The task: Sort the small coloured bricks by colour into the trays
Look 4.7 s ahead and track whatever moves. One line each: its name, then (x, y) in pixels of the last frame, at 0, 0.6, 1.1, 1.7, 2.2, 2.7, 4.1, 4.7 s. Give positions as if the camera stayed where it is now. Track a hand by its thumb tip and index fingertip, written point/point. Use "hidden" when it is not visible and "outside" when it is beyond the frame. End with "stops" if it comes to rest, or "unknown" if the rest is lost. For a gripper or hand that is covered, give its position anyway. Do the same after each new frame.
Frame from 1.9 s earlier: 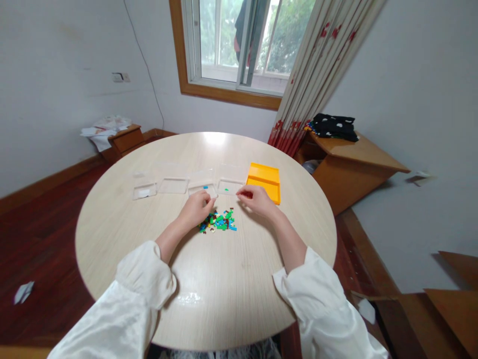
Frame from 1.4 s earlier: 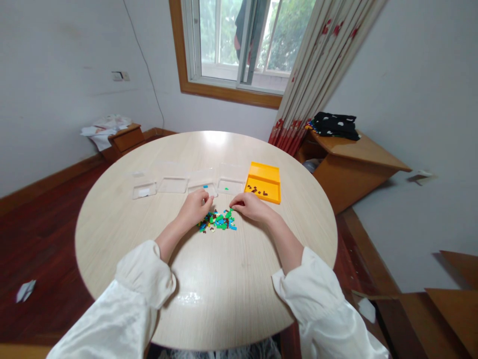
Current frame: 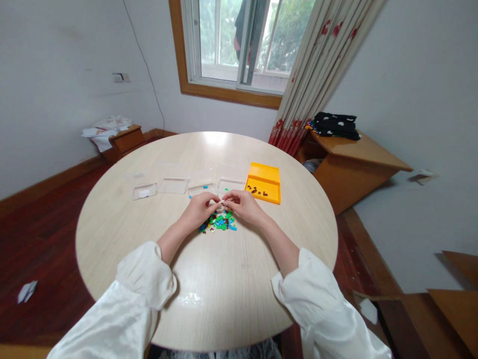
small dark brown brick: (222, 202) (222, 203) (222, 202) (228, 196) (259, 179) hidden hidden hidden
small dark brown brick: hidden hidden hidden hidden hidden (217, 213) (213, 188) (212, 188)
left hand: (220, 204)/(220, 204) (218, 203)/(221, 205) (219, 202)/(221, 205) (216, 201)/(217, 204) (211, 209)/(218, 213) (212, 213)/(218, 216) (212, 192)/(213, 189) (211, 192)/(212, 189)
right hand: (222, 203)/(221, 203) (221, 203)/(222, 200) (221, 205)/(221, 201) (229, 196)/(228, 196) (260, 182)/(256, 182) (262, 185)/(258, 180) (256, 185)/(251, 179) (256, 185)/(250, 180)

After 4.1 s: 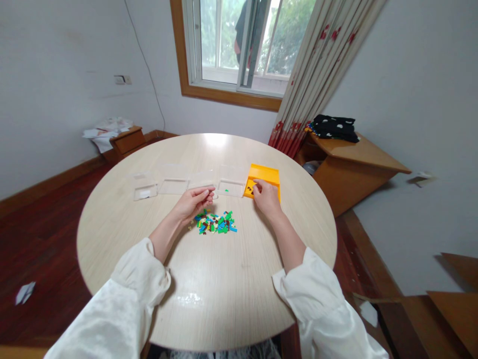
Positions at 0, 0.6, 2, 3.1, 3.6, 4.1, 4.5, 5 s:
small dark brown brick: (213, 189) (212, 189) (210, 187) (217, 203) (257, 182) hidden hidden hidden
left hand: (212, 193)/(214, 190) (212, 193)/(213, 190) (211, 190)/(210, 189) (221, 204)/(213, 202) (214, 192)/(212, 195) (205, 185)/(203, 193) stops
right hand: (255, 186)/(251, 181) (255, 187)/(250, 181) (252, 186)/(247, 181) (219, 204)/(216, 204) (256, 184)/(253, 183) (260, 188)/(256, 186) (240, 195)/(236, 196) (227, 213)/(226, 214)

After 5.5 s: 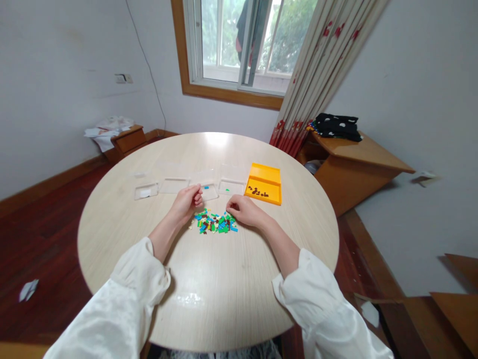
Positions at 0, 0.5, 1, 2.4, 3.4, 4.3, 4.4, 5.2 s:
small dark brown brick: hidden hidden (206, 215) (215, 199) (219, 200) (233, 187) (250, 179) hidden
left hand: (203, 184)/(200, 193) (203, 184)/(200, 193) (205, 219)/(204, 217) (219, 204)/(217, 201) (223, 204)/(217, 198) (221, 198)/(214, 197) (220, 197)/(213, 196) (187, 180)/(193, 187)
right hand: (230, 209)/(227, 212) (231, 202)/(229, 204) (231, 200)/(228, 198) (230, 200)/(223, 195) (220, 203)/(217, 199) (235, 191)/(230, 188) (251, 183)/(247, 179) (264, 189)/(262, 186)

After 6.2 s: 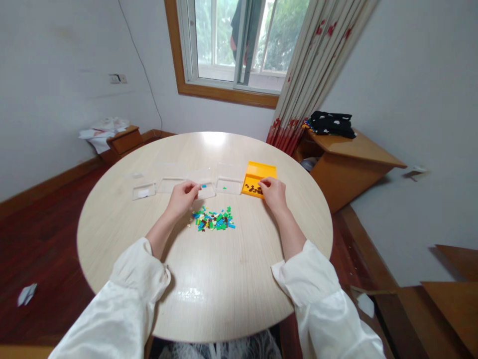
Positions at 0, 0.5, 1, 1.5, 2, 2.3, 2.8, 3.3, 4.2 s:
small green brick: hidden hidden hidden hidden (216, 197) (215, 198) (233, 186) (235, 184) (230, 188)
left hand: (201, 187)/(201, 193) (201, 208)/(205, 210) (203, 207)/(206, 210) (210, 199)/(212, 199) (218, 199)/(212, 198) (219, 199)/(213, 199) (211, 194)/(207, 193) (206, 194)/(207, 195) (206, 208)/(210, 212)
right hand: (260, 183)/(258, 183) (249, 185)/(246, 187) (238, 190)/(235, 192) (226, 195)/(221, 194) (217, 201)/(211, 197) (217, 201)/(212, 200) (234, 189)/(230, 186) (236, 188)/(231, 184) (233, 190)/(227, 187)

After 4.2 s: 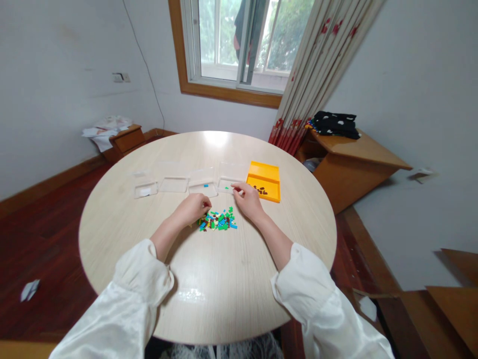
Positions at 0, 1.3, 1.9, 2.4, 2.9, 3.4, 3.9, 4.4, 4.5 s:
small white brick: (209, 208) (144, 184) (143, 184) (142, 184) hidden hidden hidden hidden hidden
small green brick: hidden hidden hidden hidden hidden (213, 210) (224, 204) (219, 198) (218, 198)
left hand: (208, 208)/(211, 212) (142, 185)/(145, 185) (138, 190)/(141, 186) (136, 191)/(141, 186) (163, 188)/(169, 190) (191, 196)/(195, 200) (188, 196)/(193, 199) (206, 201)/(211, 200) (213, 203)/(215, 201)
right hand: (235, 190)/(229, 187) (232, 192)/(226, 189) (232, 193)/(225, 190) (228, 198)/(220, 198) (214, 213)/(210, 216) (212, 211)/(212, 216) (224, 204)/(222, 207) (221, 202)/(217, 200) (220, 201)/(216, 200)

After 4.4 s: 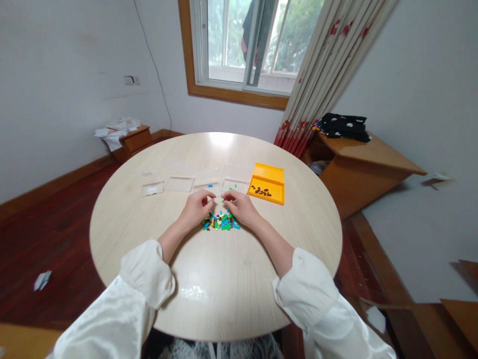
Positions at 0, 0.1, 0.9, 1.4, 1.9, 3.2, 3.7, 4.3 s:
small green brick: (223, 198) (222, 198) (220, 201) (238, 185) (236, 187) hidden hidden hidden
small green brick: hidden hidden hidden hidden hidden (229, 207) (229, 199) (229, 194)
left hand: (211, 201)/(215, 200) (217, 203)/(219, 201) (218, 201)/(218, 204) (210, 195)/(210, 199) (209, 201)/(213, 202) (213, 203)/(216, 204) (218, 200)/(220, 203) (226, 197)/(229, 198)
right hand: (225, 202)/(221, 200) (224, 201)/(220, 200) (221, 202)/(217, 202) (240, 190)/(235, 189) (246, 192)/(237, 189) (235, 208)/(228, 210) (233, 202)/(227, 201) (230, 197)/(226, 192)

